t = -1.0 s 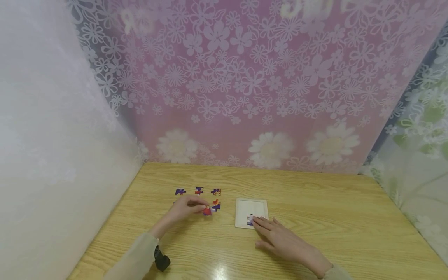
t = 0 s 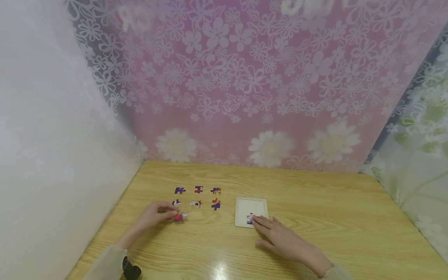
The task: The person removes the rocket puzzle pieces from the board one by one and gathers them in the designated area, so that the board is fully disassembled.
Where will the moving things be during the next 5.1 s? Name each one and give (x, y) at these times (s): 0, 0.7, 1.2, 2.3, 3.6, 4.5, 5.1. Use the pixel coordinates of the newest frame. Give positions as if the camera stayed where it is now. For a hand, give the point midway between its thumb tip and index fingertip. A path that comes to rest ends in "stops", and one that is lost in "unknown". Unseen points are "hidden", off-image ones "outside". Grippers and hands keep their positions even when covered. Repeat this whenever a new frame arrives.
red and white puzzle piece: (179, 218) (170, 221) stops
left hand: (183, 211) (175, 217) (175, 217) (204, 193) (252, 204) (257, 209) (258, 209)

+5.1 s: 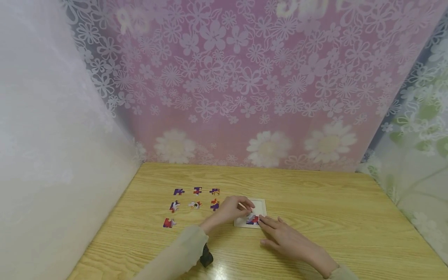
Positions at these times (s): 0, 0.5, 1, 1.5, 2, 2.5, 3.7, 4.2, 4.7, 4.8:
white and purple puzzle piece: (251, 219) (250, 219) (250, 218) (246, 214) (232, 211) (211, 209) (193, 221) stops
left hand: (256, 209) (256, 213) (256, 212) (250, 207) (235, 206) (215, 202) (200, 216) (204, 202) (222, 198) (226, 198)

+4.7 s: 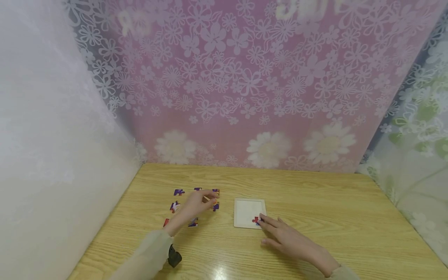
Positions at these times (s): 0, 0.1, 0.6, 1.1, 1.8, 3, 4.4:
red and blue puzzle piece: (257, 221) (257, 221) (257, 221) (257, 221) (260, 221) (260, 219) (216, 217)
left hand: (222, 199) (226, 199) (245, 203) (258, 211) (262, 213) (262, 214) (219, 211)

